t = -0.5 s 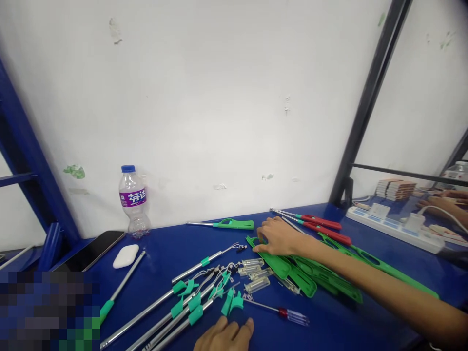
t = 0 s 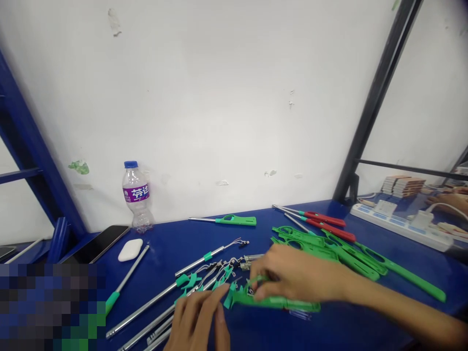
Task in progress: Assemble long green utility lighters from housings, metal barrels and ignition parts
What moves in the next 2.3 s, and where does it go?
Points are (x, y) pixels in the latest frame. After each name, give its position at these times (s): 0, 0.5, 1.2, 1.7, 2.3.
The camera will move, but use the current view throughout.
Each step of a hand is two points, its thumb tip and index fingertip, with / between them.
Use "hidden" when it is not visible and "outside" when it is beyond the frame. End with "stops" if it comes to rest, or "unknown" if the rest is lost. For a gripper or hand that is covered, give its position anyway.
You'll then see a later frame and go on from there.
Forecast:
green housing half: (274, 301) (267, 334) stops
green housing half: hidden (297, 274) (289, 265) stops
right hand: (254, 298)/(256, 293) (272, 248)/(269, 253) (304, 275)/(298, 263) (303, 280)/(294, 276) (324, 279)/(319, 272)

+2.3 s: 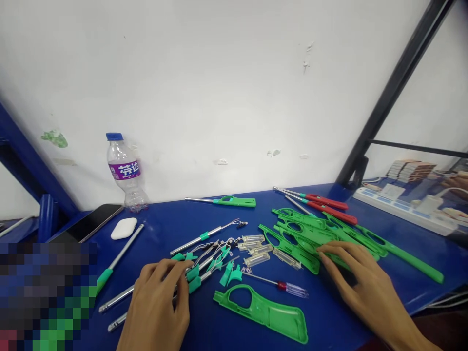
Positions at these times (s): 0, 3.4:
teal plastic trigger: (236, 274) (242, 253)
right hand: (324, 261)/(319, 253) (264, 250)/(245, 244)

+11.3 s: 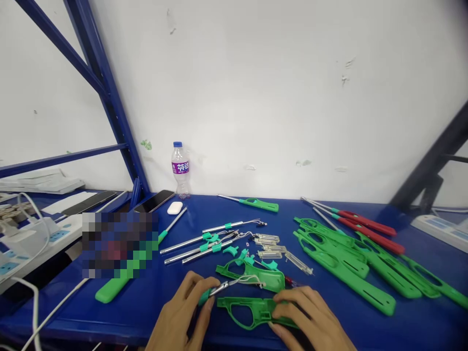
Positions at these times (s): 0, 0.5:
left hand: (212, 294)/(220, 284) (207, 303)/(220, 293)

